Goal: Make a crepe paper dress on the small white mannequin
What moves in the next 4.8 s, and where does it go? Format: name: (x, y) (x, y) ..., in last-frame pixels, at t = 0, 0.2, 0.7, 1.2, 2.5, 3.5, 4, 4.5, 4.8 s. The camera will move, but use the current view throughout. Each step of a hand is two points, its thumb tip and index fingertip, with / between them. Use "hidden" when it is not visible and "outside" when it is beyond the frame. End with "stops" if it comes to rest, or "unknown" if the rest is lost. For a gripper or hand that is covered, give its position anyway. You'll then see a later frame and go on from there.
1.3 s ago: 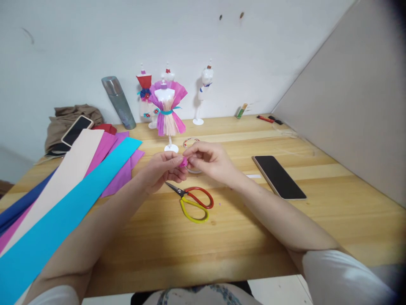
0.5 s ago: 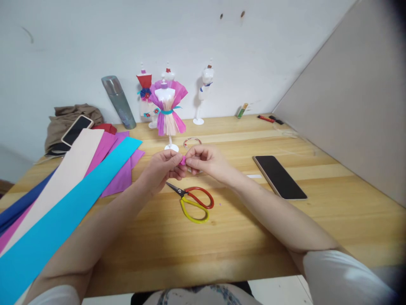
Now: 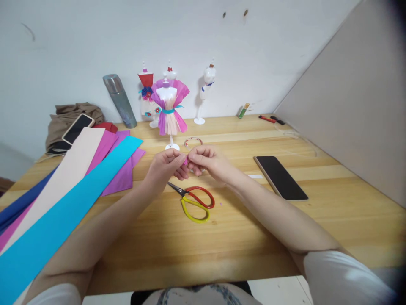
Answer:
red and yellow handled scissors: (192, 200) (192, 200) (192, 200) (192, 200) hidden (195, 166) (195, 168) stops
small pink crepe paper piece: (187, 161) (186, 161) (185, 159) (187, 157) (160, 144) (170, 151) (172, 159) (170, 163) (170, 164)
left hand: (194, 155)/(185, 163) (194, 155)/(185, 161) (192, 155)/(184, 160) (191, 156)/(183, 159) (166, 143)/(161, 145) (180, 156)/(175, 156) (177, 158)/(176, 163) (177, 160)/(179, 164) (177, 159)/(178, 166)

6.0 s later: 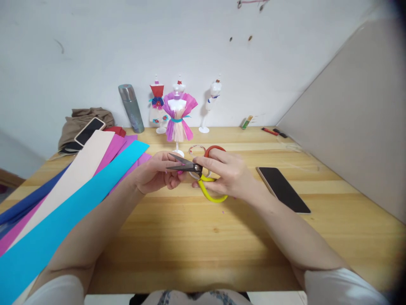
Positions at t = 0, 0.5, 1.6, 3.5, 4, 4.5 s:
red and yellow handled scissors: (202, 172) (203, 168) (189, 205) (196, 204) stops
small pink crepe paper piece: (180, 171) (181, 167) (174, 160) (185, 167) (187, 168) (187, 171)
left hand: (189, 163)/(185, 170) (188, 164)/(185, 169) (181, 164)/(174, 164) (193, 170)/(184, 170) (196, 172)/(186, 173) (197, 173)/(187, 174)
right hand: (191, 180)/(190, 163) (196, 171)/(192, 159) (178, 188)/(175, 189) (209, 185)/(210, 192) (212, 181)/(215, 185) (212, 184)/(212, 190)

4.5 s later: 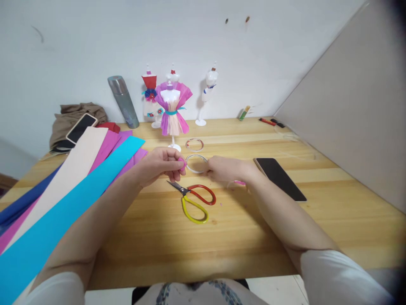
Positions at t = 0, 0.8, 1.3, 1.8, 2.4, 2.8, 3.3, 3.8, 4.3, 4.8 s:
small pink crepe paper piece: (182, 165) (180, 163) (170, 201) (173, 200) (195, 153) (194, 158) (187, 161) (186, 156) (187, 152) (185, 158)
left hand: (192, 167)/(183, 169) (189, 154)/(189, 161) (184, 151)/(183, 155) (185, 156)/(182, 158) (188, 155)/(184, 150) (187, 156)/(185, 151) (184, 158)/(185, 165) (184, 155)/(178, 167) (183, 154)/(181, 161) (189, 157)/(185, 157)
right hand: (209, 177)/(209, 183) (185, 165)/(177, 153) (182, 171)/(177, 177) (171, 200)/(168, 206) (190, 157)/(185, 142) (191, 165)/(182, 133) (184, 169)/(177, 142) (185, 161)/(181, 150) (187, 154)/(189, 156) (183, 158)/(189, 162)

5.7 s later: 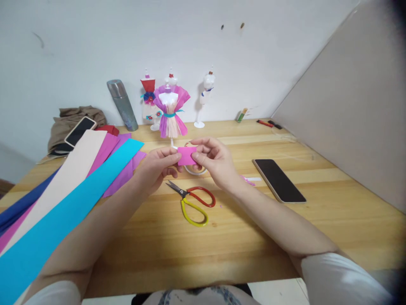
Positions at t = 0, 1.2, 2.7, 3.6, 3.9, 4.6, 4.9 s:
small pink crepe paper piece: (187, 156) (184, 155) (183, 158) (185, 159) (185, 160) (187, 169) (188, 173)
left hand: (189, 155)/(184, 161) (188, 153)/(186, 159) (190, 160)/(182, 162) (191, 158)/(181, 163) (191, 159)/(181, 163) (191, 168)/(183, 173) (193, 176)/(184, 177)
right hand: (188, 154)/(190, 145) (188, 157)/(186, 155) (185, 158)/(189, 162) (182, 160)/(190, 161) (183, 162)/(190, 163) (184, 172)/(187, 167) (184, 174)/(187, 169)

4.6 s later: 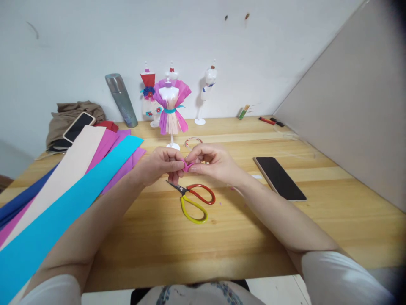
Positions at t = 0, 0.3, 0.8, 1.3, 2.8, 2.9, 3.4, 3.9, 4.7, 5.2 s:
small pink crepe paper piece: (187, 166) (187, 170) (191, 179) (189, 160) (189, 156) (189, 157) (190, 163) (191, 168) (191, 184) (191, 173)
left hand: (191, 165)/(183, 170) (193, 173)/(184, 174) (198, 184)/(198, 181) (196, 163)/(186, 159) (192, 157)/(184, 159) (192, 158)/(184, 159) (195, 165)/(184, 166) (197, 170)/(185, 170) (196, 191)/(190, 185) (195, 180)/(195, 174)
right hand: (184, 169)/(187, 164) (184, 172)/(186, 166) (184, 178)/(209, 170) (190, 160)/(188, 160) (189, 158)/(192, 161) (189, 159)/(192, 162) (189, 165)/(190, 164) (188, 169)/(190, 166) (186, 188)/(182, 174) (186, 177)/(176, 144)

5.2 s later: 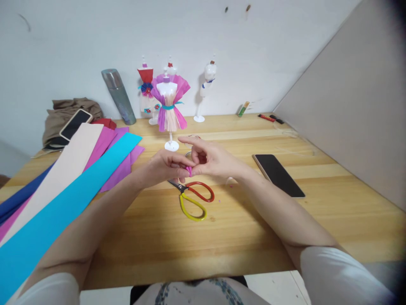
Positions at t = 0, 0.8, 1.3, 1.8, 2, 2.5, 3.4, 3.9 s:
red and yellow handled scissors: (191, 196) (191, 196) (187, 196) (174, 191) (180, 173) (194, 157) (187, 157) (188, 158)
small pink crepe paper piece: (189, 170) (182, 157) (172, 144) (163, 139) (148, 132) (166, 139) (168, 144) (169, 145)
left hand: (193, 177)/(194, 172) (191, 165)/(182, 159) (181, 149)/(171, 149) (167, 135)/(164, 141) (154, 129)/(152, 138) (174, 140)/(168, 145) (178, 144)/(171, 149) (178, 145)/(172, 149)
right hand: (184, 175)/(175, 142) (185, 159)/(189, 163) (195, 201)/(180, 191) (180, 197)/(161, 180) (180, 186)/(167, 169) (177, 167)/(183, 152) (177, 170)/(176, 146) (177, 171)/(176, 148)

